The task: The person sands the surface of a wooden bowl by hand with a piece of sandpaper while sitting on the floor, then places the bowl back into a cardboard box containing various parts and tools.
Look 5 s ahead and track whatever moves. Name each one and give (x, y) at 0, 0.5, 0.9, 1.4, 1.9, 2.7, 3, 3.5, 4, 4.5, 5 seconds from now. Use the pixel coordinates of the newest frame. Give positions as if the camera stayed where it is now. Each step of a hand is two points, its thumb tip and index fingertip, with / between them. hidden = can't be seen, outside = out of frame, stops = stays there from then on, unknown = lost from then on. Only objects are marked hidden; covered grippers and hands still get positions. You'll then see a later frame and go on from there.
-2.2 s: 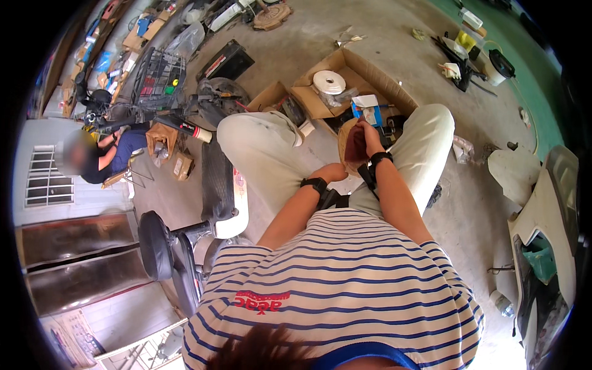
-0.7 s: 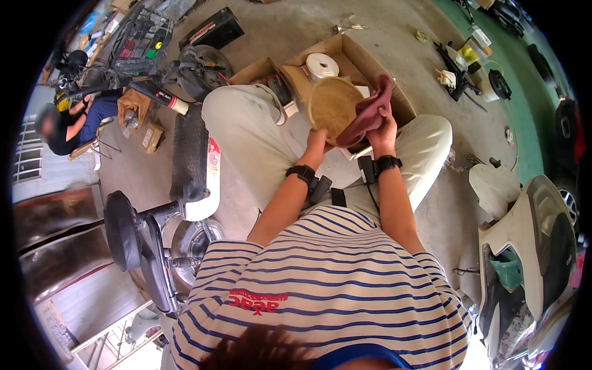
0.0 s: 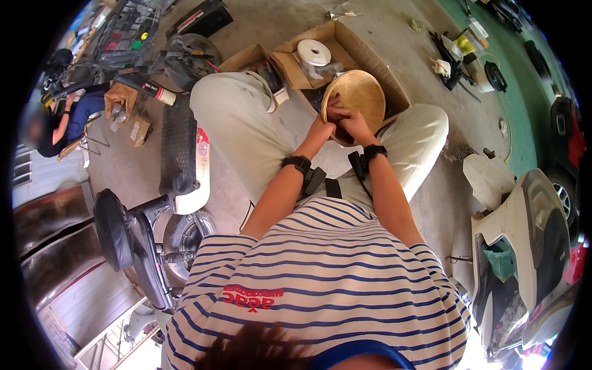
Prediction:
round woven basket bowl: (354, 105) (346, 101) (357, 104) (354, 107) (366, 101) (398, 135) (402, 140) (393, 146) (388, 144) (368, 128) (362, 113)
maroon cloth: (339, 118) (356, 109) (360, 95) (339, 117) (387, 113) (405, 151) (416, 151) (401, 149) (374, 137) (382, 139) (368, 117)
left hand: (334, 126)/(335, 105) (326, 122)/(324, 111) (332, 125)/(332, 112) (329, 124)/(329, 113) (342, 116)/(343, 114) (372, 131)/(375, 127) (376, 136)/(380, 134) (365, 140)/(368, 138) (361, 138)/(364, 138) (354, 132)/(355, 133) (354, 138)/(353, 131)
right hand: (341, 121)/(330, 107) (362, 111)/(360, 97) (354, 103)/(359, 88) (341, 117)/(335, 111) (393, 109)/(393, 97) (415, 151)/(422, 151) (415, 150)/(434, 151) (394, 149)/(415, 141) (371, 153)/(369, 137) (379, 146)/(384, 133) (379, 136)/(378, 128)

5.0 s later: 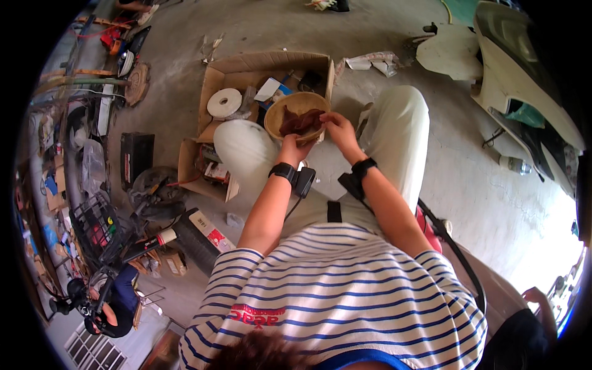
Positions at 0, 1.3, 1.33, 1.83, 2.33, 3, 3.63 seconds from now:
round woven basket bowl: (297, 117) (281, 117) (277, 121) (245, 120) (261, 95) (198, 112) (289, 121)
maroon cloth: (301, 121) (270, 114) (262, 117) (292, 157) (360, 190) (454, 41) outside
left hand: (311, 142)/(307, 136) (239, 150)/(244, 134) (233, 150)/(239, 135) (228, 134)/(235, 141) (247, 109)/(254, 127) (193, 124)/(207, 133) (298, 149)/(318, 151)
right hand: (324, 125)/(318, 119) (278, 123)/(288, 107) (270, 126)/(282, 111) (301, 182)/(314, 171) (367, 215)/(371, 205) (487, 52)/(473, 44) unknown

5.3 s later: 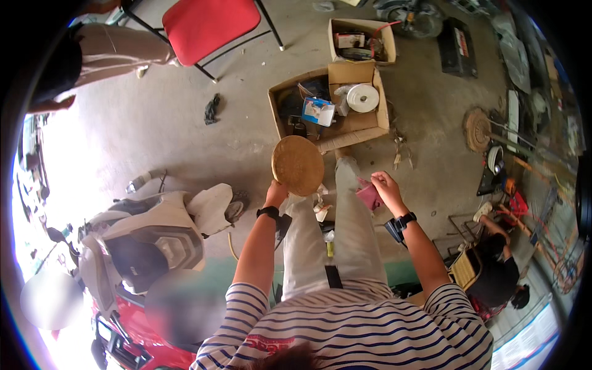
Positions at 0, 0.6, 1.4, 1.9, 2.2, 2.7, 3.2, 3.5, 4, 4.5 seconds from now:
round woven basket bowl: (298, 166) (297, 130) (290, 141) (284, 162) (293, 134) (294, 131) (296, 135) (272, 127) (277, 124) (276, 121)
maroon cloth: (369, 195) (354, 154) (349, 153) (329, 147) (327, 91) (330, 87) (288, 97) (256, 109) (264, 117) (284, 121)
large open cardboard box: (329, 108) (324, 110) (318, 116) (297, 117) (285, 103) (282, 98) (286, 132) stops
left hand: (284, 182)/(281, 185) (287, 143)/(272, 143) (271, 147)/(266, 144) (276, 174)/(274, 171) (292, 152)/(292, 153) (291, 148)/(294, 149) (291, 145)/(295, 145) (254, 139)/(253, 133) (273, 134)/(269, 128) (272, 135)/(266, 128)
right hand: (373, 177)/(373, 175) (354, 141)/(353, 147) (357, 142)/(355, 146) (334, 130)/(341, 138) (326, 78)/(331, 80) (326, 74)/(333, 74) (273, 94)/(286, 92) (254, 110)/(246, 102) (271, 124)/(261, 121) (296, 124)/(289, 126)

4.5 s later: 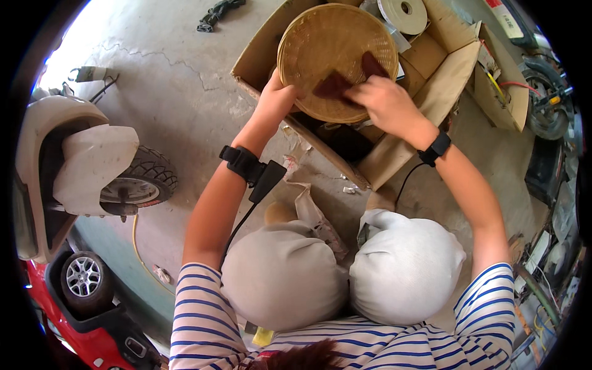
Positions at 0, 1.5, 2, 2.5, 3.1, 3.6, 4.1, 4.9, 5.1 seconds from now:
round woven basket bowl: (338, 63) (292, 39) stops
maroon cloth: (347, 81) hidden hidden hidden (436, 110) (420, 99) (307, 3) hidden hidden
large open cardboard box: (361, 83) (362, 73) (366, 59) (362, 63) (366, 80) (339, 103) (269, 73) (248, 61) (248, 61)
left hand: (302, 90)/(300, 70) (301, 91)/(298, 58) (284, 132)/(318, 100) (282, 134)/(316, 104) (284, 146)/(292, 131) (301, 215)/(299, 200) (279, 215)/(279, 189) outside outside
right hand: (367, 105)/(349, 99) (413, 140)/(416, 135) (407, 132)/(412, 133) (405, 137)/(410, 136) (451, 94)/(453, 102) (414, 80)/(428, 83) outside unknown

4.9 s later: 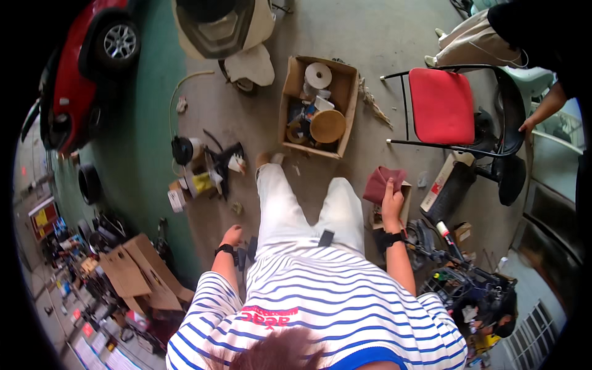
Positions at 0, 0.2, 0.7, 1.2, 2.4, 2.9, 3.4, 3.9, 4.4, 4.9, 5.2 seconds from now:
round woven basket bowl: (327, 126) (327, 126) (327, 126) (327, 126) (327, 126) (327, 126) (327, 126) (327, 126) (327, 126) (327, 126) (342, 88)
maroon cloth: (382, 184) (402, 196) (401, 216) (410, 212) (401, 157) (376, 127) (342, 133) (339, 139) (342, 131) (333, 109) (330, 105)
large open cardboard box: (318, 106) (318, 106) (318, 106) (318, 106) (318, 106) (318, 106) (318, 106) (318, 106) (327, 100) (329, 91) (331, 90)
left hand: (240, 229)/(241, 226) (266, 250)/(269, 247) (265, 250)/(266, 245) (273, 240)/(274, 235) (313, 208)/(310, 200) (371, 137)/(365, 125) (358, 132)/(353, 135) (343, 140)/(344, 146) (345, 131)/(348, 136) (341, 110)/(345, 115) (337, 109)/(335, 113)
right hand: (392, 179)/(389, 184) (410, 189)/(409, 192) (402, 210)/(406, 211) (409, 208)/(412, 204) (409, 160)/(408, 156) (379, 110)/(373, 112) (399, 76)/(394, 77) (358, 86)/(365, 87) (348, 74)/(350, 75) (334, 60)/(326, 58) (336, 77)/(329, 78)

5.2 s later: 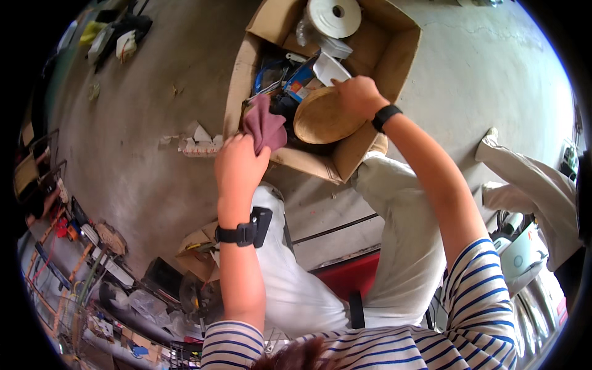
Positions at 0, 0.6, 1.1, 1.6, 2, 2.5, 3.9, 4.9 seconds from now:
round woven basket bowl: (328, 116) (327, 47) (329, 30) (284, 27) (285, 27) (302, 20) (83, 86) (374, 151)
maroon cloth: (265, 124) (243, 85) (222, 143) (254, 148) (254, 147) (232, 144) (134, 183) (356, 258)
left hand: (262, 146)/(252, 144) (256, 119)/(245, 119) (233, 136)/(229, 104) (249, 125)/(250, 98) (250, 122)/(248, 97) (264, 130)/(252, 98) (100, 202)/(97, 182) (353, 258)/(349, 239)
right hand: (346, 96)/(338, 83) (401, 76)/(402, 70) (419, 102)/(408, 72) (423, 88)/(403, 56) (402, 80)/(397, 64) (434, 78)/(436, 64) unknown

